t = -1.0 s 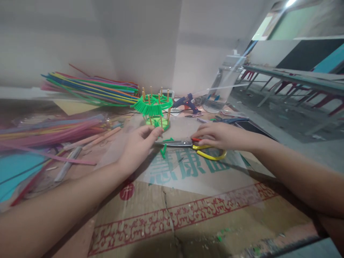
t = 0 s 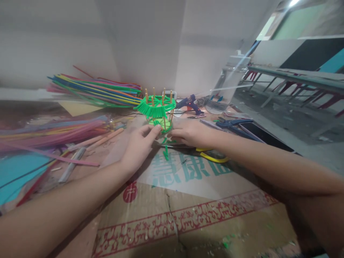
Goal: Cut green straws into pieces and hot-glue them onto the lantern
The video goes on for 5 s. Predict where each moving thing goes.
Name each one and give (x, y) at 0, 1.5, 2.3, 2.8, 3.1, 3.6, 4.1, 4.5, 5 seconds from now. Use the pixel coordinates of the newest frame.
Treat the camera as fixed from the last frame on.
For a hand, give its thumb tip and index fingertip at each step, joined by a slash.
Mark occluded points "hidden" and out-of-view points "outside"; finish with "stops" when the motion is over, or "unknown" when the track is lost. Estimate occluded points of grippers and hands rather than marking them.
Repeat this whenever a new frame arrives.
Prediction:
left hand: (161, 126)/(160, 137) (175, 140)/(171, 148) (170, 137)/(170, 142) (177, 149)/(172, 148) (178, 149)/(172, 148) (179, 150)/(176, 149) (176, 146)/(173, 153) stops
right hand: (174, 136)/(171, 137) (174, 134)/(180, 141) (176, 130)/(181, 137) (174, 135)/(178, 142) (172, 137)/(178, 144) (174, 136)/(179, 142) (173, 138)/(178, 145) (172, 141)/(178, 146) (172, 140)/(176, 143)

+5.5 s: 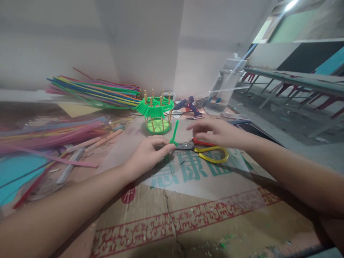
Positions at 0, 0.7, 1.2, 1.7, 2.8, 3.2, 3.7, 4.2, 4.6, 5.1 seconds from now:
red and yellow handled scissors: (196, 148) (194, 149) (208, 136) (209, 141) (205, 146) (205, 146) (205, 146) (200, 145) (209, 140) (209, 140)
short green straw piece: (173, 143) (172, 142) (169, 139) (171, 140) (171, 141) (171, 141) (172, 142) (155, 125) (158, 127) (162, 130)
left hand: (175, 145)/(171, 154) (176, 147)/(169, 157) (173, 142)/(173, 147) (175, 144)/(175, 148) (175, 146)/(174, 149) (175, 145)/(175, 149) (176, 146)/(174, 152) (159, 128)/(161, 136) (152, 124)/(156, 131) (154, 125)/(158, 131)
right hand: (195, 135)/(188, 130) (203, 151)/(187, 144) (208, 148)/(200, 133) (208, 157)/(198, 141) (208, 162)/(197, 148) (204, 159)/(198, 149) (203, 155)/(199, 151) (206, 151)/(193, 144) (187, 136)/(184, 138) (159, 134)/(159, 133)

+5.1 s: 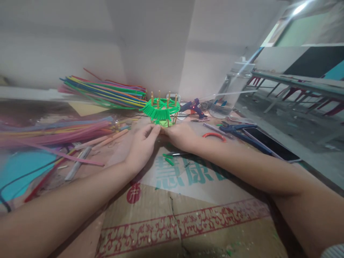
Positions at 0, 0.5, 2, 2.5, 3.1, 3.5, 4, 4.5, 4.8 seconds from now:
long green straw piece: hidden (181, 130) (180, 138) (180, 137) (182, 134) (185, 135) (183, 137) stops
short green straw piece: (169, 132) (172, 134) hidden hidden hidden hidden hidden (177, 142) (177, 142)
left hand: (161, 126)/(164, 133) (173, 137)/(173, 145) (182, 151)/(174, 151) (181, 148)/(175, 151) (180, 147)/(178, 153) stops
right hand: (165, 135)/(164, 134) (178, 131)/(181, 133) (177, 140)/(181, 147) (174, 143)/(180, 149) (177, 141)/(181, 145) (178, 140)/(183, 144) (176, 143)/(182, 145) (179, 141)/(178, 142) (177, 142)/(180, 145)

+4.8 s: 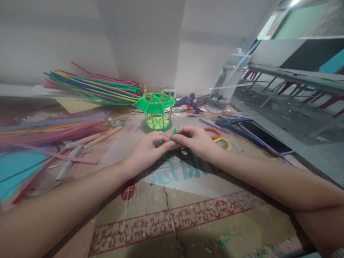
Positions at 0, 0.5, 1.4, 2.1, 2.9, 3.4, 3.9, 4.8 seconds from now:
red and yellow handled scissors: (211, 137) (211, 137) (202, 141) (211, 143) (207, 145) (208, 145) (201, 144) (199, 144)
left hand: (175, 142)/(173, 149) (174, 142)/(171, 149) (173, 140)/(170, 147) (173, 140)/(171, 148) (175, 145)/(175, 148) (175, 145)/(174, 148) (173, 143)/(168, 152) (133, 118)/(133, 119)
right hand: (171, 137)/(174, 140) (174, 136)/(172, 136) (210, 144)/(197, 141) (206, 155)/(201, 144) (202, 159)/(199, 148) (203, 157)/(200, 149) (205, 152)/(197, 142) (209, 151)/(198, 140)

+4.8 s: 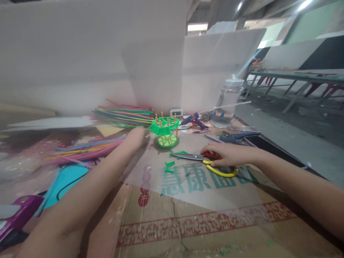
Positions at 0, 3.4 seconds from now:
red and yellow handled scissors: (204, 159) (210, 154)
right hand: (211, 166)/(202, 156) (220, 133)/(220, 133)

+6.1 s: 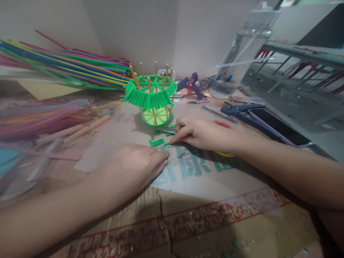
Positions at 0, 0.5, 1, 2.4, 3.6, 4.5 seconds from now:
left hand: (165, 163)/(165, 163) (161, 163)/(161, 161) (161, 163)/(161, 162) (146, 137)/(147, 142) (156, 136)/(157, 137) (144, 119)/(145, 124)
right hand: (176, 140)/(170, 145) (176, 141)/(170, 145) (175, 143)/(169, 147) (209, 100)/(208, 102) (193, 113)/(196, 118) (192, 100)/(200, 105)

